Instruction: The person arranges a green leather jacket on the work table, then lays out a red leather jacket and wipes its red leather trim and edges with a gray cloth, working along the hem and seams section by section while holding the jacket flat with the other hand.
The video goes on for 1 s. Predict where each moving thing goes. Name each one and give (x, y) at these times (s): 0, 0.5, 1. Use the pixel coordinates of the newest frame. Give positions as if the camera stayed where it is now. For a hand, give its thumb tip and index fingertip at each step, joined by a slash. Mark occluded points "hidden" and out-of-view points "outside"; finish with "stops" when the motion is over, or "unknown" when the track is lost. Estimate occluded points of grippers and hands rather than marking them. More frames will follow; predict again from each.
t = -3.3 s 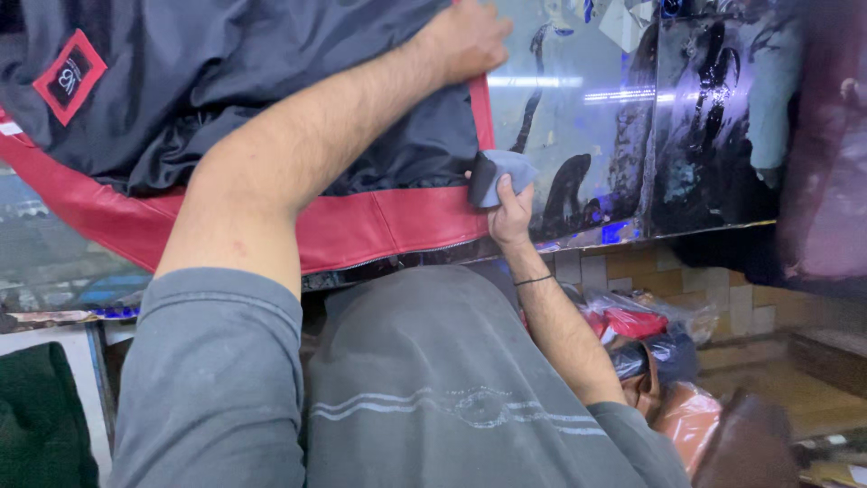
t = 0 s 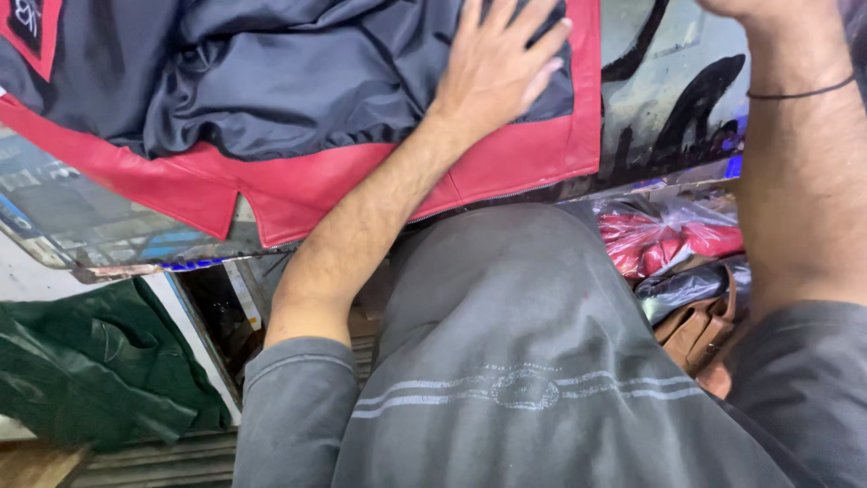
left hand: (554, 62)/(559, 26) (518, 70)/(531, 32) (516, 68)/(528, 31)

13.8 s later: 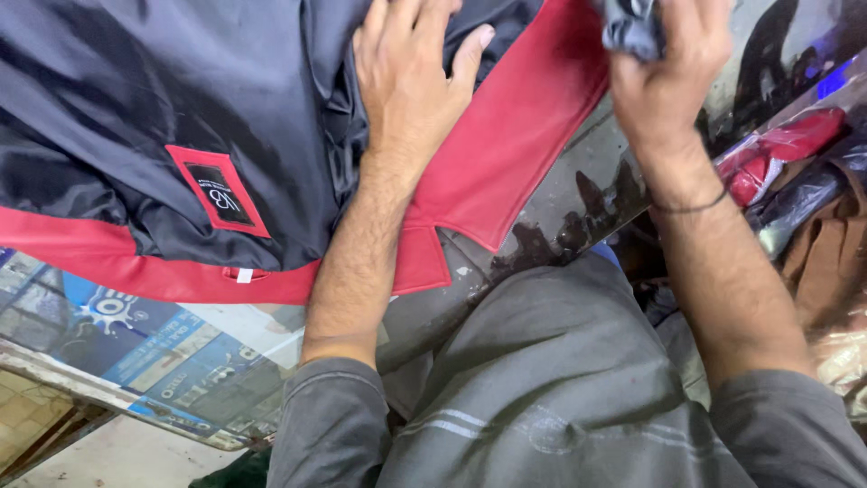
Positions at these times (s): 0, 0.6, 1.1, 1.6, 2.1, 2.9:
red leather jacket with dark lining: (264, 108) (268, 120) (273, 109) (273, 134) (279, 145) (277, 146)
gray wiping cloth: (630, 27) (567, 78) (493, 126) (656, 100) (482, 227) (444, 200)
left hand: (481, 30)/(455, 17) (474, 30)/(452, 38) (475, 29)/(458, 28) (466, 77)/(435, 51) (449, 93)/(437, 78) (443, 86)/(437, 77)
right hand: (635, 49)/(646, 6) (527, 120)/(535, 87) (531, 106)/(525, 71) (616, 121)/(639, 110) (511, 211)/(491, 178) (467, 188)/(450, 148)

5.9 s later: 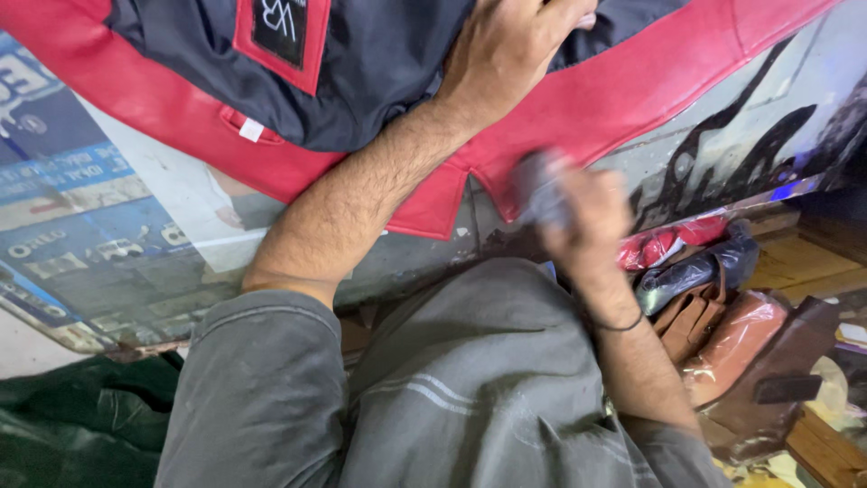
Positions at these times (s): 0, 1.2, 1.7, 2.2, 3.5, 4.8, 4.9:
red leather jacket with dark lining: (379, 54) outside (471, 27) (472, 85) (460, 81) (438, 102) (440, 98)
gray wiping cloth: (542, 190) (837, 27) outside hidden (741, 91) (662, 148) (652, 148)
left hand: (574, 21)/(581, 9) (164, 55)/(10, 64) (215, 231)/(142, 233) (451, 311)/(441, 308) (637, 159)/(667, 125) (589, 172)/(660, 85) (587, 174)/(657, 86)
right hand: (560, 198)/(562, 156) (857, 40)/(851, 12) outside unknown

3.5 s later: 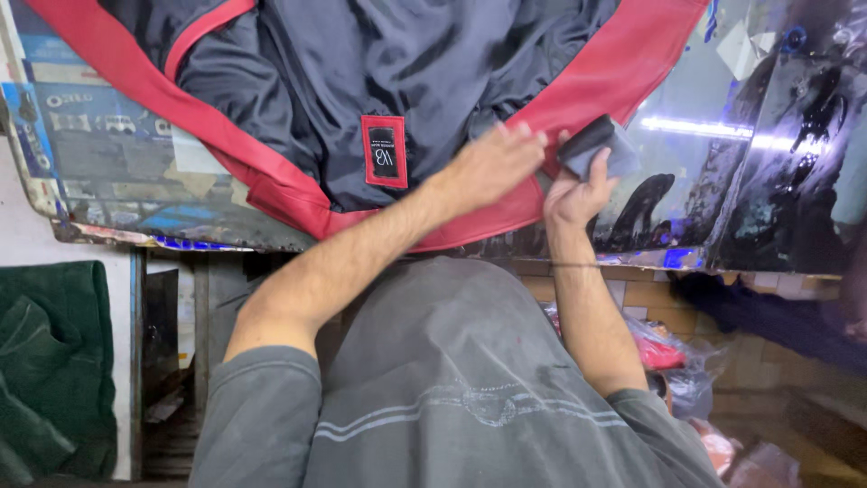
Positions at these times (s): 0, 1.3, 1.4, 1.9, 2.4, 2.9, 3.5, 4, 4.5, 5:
red leather jacket with dark lining: (379, 75) (365, 90) (365, 85) (359, 81) (348, 88) (353, 33) (389, 10) (345, 67) (346, 91) (343, 94)
gray wiping cloth: (596, 146) (520, 154) (512, 153) (502, 144) (505, 147) (526, 185) (504, 173) (538, 191) (504, 142) (467, 173)
left hand: (516, 179)/(534, 152) (481, 186)/(507, 96) (478, 185)/(503, 94) (478, 181)/(489, 85) (430, 149)/(451, 108) (441, 170)/(434, 153) (441, 174)/(428, 169) (428, 166)/(444, 159) (431, 171)/(448, 141) (427, 170)/(446, 137)
right hand: (612, 151)/(614, 132) (536, 153)/(526, 131) (532, 153)/(517, 134) (527, 142)/(508, 115) (530, 151)/(512, 123) (520, 187)/(557, 179) (501, 176)/(508, 162) (538, 189)/(549, 173) (492, 154)/(506, 137) (465, 180)/(473, 165)

